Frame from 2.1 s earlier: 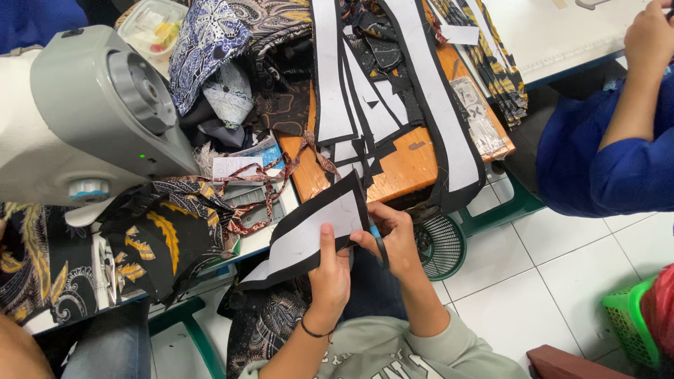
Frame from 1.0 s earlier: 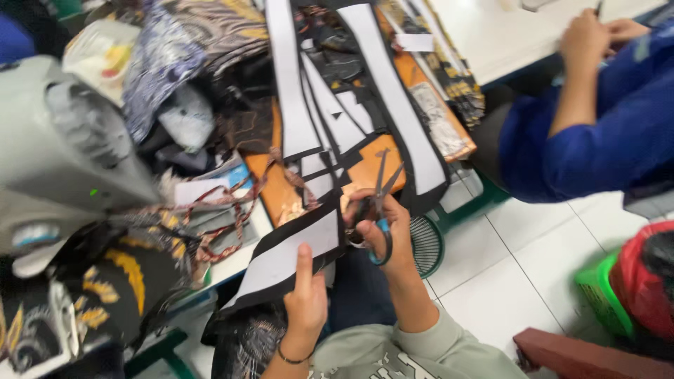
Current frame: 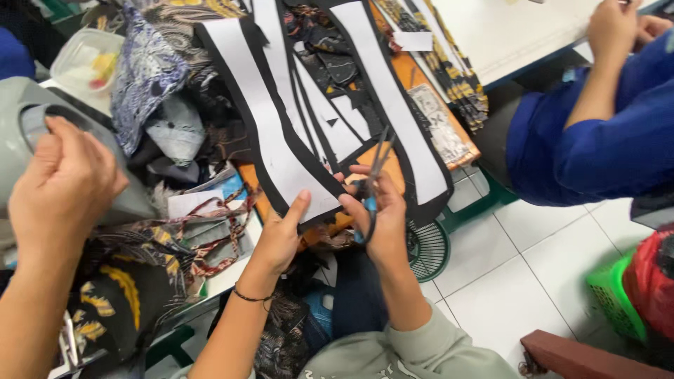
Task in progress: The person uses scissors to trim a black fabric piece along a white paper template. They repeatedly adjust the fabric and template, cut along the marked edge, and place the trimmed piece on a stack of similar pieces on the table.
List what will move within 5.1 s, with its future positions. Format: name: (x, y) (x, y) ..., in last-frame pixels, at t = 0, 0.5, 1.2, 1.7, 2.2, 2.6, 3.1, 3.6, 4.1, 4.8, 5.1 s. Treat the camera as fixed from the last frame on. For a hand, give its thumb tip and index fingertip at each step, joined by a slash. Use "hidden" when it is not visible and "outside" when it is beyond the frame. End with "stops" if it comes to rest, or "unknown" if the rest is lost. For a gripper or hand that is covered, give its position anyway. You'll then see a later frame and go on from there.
black fabric strip with white template: (269, 128) (237, 141) (243, 159) (248, 167) (246, 167) (245, 164) (244, 166) (244, 167) (251, 166) (246, 174) (242, 184)
scissors with blue and black handles: (370, 189) (350, 251) (355, 247) (358, 248) (355, 245) (354, 245) (354, 247) (355, 245) (374, 232) (337, 263) (333, 311)
left hand: (305, 195)/(317, 177) (269, 200)/(285, 173) (284, 216)/(298, 187) (292, 222)/(303, 192) (288, 220)/(298, 189) (287, 220)/(296, 189) (288, 219)/(299, 190) (287, 220)/(298, 189) (296, 223)/(309, 204) (256, 266)/(275, 232) (254, 267)/(272, 229)
right hand: (344, 203)/(356, 176) (336, 281)/(336, 252) (338, 269)/(337, 246) (338, 268)/(340, 245) (335, 267)/(339, 245) (334, 264)/(339, 244) (334, 266)/(338, 244) (334, 262)/(338, 245) (348, 246)/(351, 220) (316, 285)/(319, 257) (318, 335)/(320, 305)

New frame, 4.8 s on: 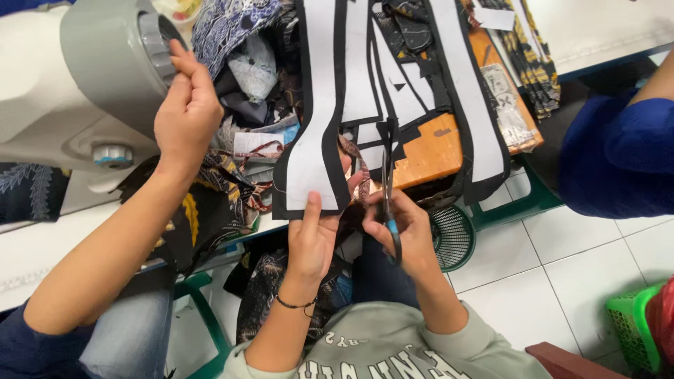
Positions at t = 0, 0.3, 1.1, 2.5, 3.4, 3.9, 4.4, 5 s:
black fabric strip with white template: (321, 100) (317, 108) (322, 116) (323, 119) (335, 133) (333, 131) (334, 136) (332, 128)
scissors with blue and black handles: (388, 211) (370, 257) (371, 238) (377, 240) (399, 250) (398, 247) (396, 249) (390, 243)
left hand: (313, 194)/(332, 168) (314, 192)/(333, 162) (329, 195)/(347, 166) (332, 200)/(350, 173) (351, 201)/(358, 193) (350, 203)/(358, 197) (352, 211)/(359, 204) (350, 211)/(357, 206)
right hand: (363, 226)/(369, 202) (353, 275)/(357, 250) (355, 256)/(358, 234) (357, 255)/(364, 241) (380, 265)/(387, 251) (379, 265)/(388, 250) (378, 265)/(387, 246) (372, 261)/(381, 241)

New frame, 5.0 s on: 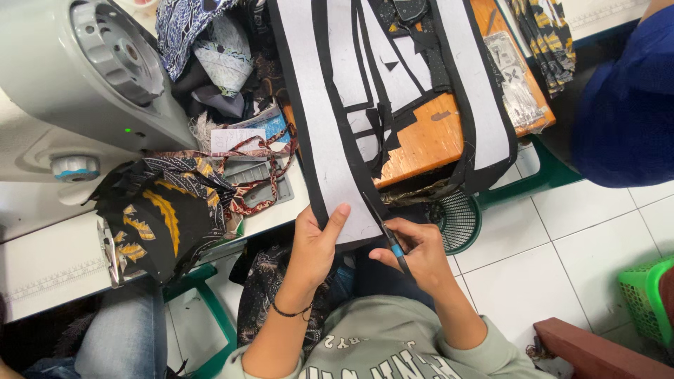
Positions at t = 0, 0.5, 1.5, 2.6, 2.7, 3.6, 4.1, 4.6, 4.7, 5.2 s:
black fabric strip with white template: (319, 118) (320, 119) (329, 115) (330, 122) (327, 123) (328, 129) (330, 131) (340, 127) (340, 127) (337, 136)
left hand: (344, 207)/(352, 200) (347, 207)/(356, 200) (343, 185)/(349, 171) (352, 201)/(359, 195) (347, 198)/(356, 193) (357, 211)/(362, 209) (357, 211)/(364, 207) (345, 186)/(358, 180) (345, 185)/(357, 178) (350, 194)/(360, 185)
right hand: (371, 257)/(380, 234) (373, 254)/(381, 233) (376, 252)/(384, 234) (380, 252)/(380, 236) (382, 258)/(380, 240) (380, 249)/(377, 227) (383, 247)/(377, 224) (378, 253)/(377, 231) (380, 252)/(377, 230) (383, 247)/(380, 227)

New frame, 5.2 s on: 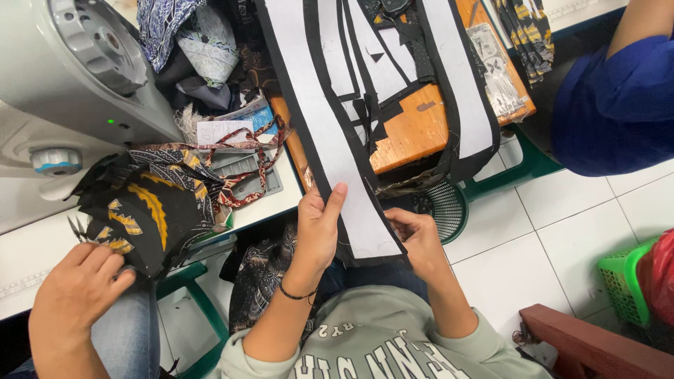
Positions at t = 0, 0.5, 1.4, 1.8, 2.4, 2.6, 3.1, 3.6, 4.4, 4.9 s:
black fabric strip with white template: (327, 130) (327, 129) (330, 150) (331, 151) (337, 150) (340, 147) (343, 158) (347, 160) (348, 168) (352, 172)
left hand: (341, 188)/(351, 179) (339, 179)/(348, 168) (338, 181)/(340, 163) (341, 186)/(345, 174) (346, 185)/(352, 171) (338, 164)/(347, 154) (345, 176)/(352, 165) (350, 179)/(357, 169) (349, 165)/(361, 147) (354, 169)/(366, 150)
right hand: (375, 241)/(372, 220) (374, 236)/(372, 216) (373, 237)/(373, 218) (372, 229)/(372, 211) (373, 220)/(373, 207) (372, 222)/(372, 207) (373, 221)/(374, 206) (376, 216)/(376, 204) (373, 224)/(373, 208) (373, 218)/(373, 204)

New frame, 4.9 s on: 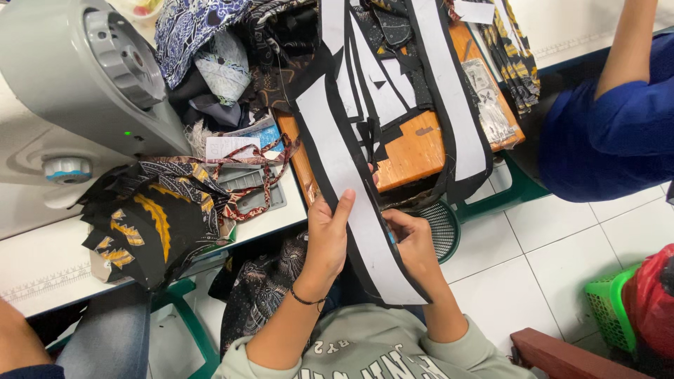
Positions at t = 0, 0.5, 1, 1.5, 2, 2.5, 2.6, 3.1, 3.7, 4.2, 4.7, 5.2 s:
black fabric strip with white template: (351, 192) (353, 196) (352, 197) (355, 201) (357, 206) (356, 210) (356, 210) (356, 212) (353, 204) stops
left hand: (352, 188)/(364, 171) (349, 180)/(361, 163) (348, 183)/(361, 167) (352, 190)/(362, 176) (349, 183)/(359, 171) (350, 183)/(364, 168) (350, 184)/(364, 169) (350, 186)/(364, 171) (351, 193)/(358, 180) (349, 185)/(356, 172) (347, 190)/(354, 177) (340, 182)/(346, 169)

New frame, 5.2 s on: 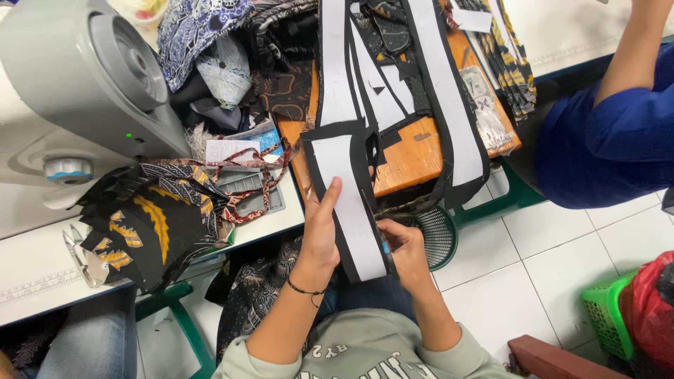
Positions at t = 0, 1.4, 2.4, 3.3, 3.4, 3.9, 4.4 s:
scissors with blue and black handles: (383, 240) (383, 235) (381, 238) (380, 234) (380, 234) (379, 232) (379, 227)
left hand: (339, 183)/(345, 171) (344, 196)/(355, 194) (328, 182)/(339, 172) (333, 193)/(340, 183) (333, 193)/(340, 183) (337, 196)/(347, 192) (337, 201)/(347, 196)
right hand: (368, 247)/(365, 230) (361, 244)/(363, 224) (359, 247)/(359, 225) (358, 240)/(359, 222) (358, 239)/(358, 219) stops

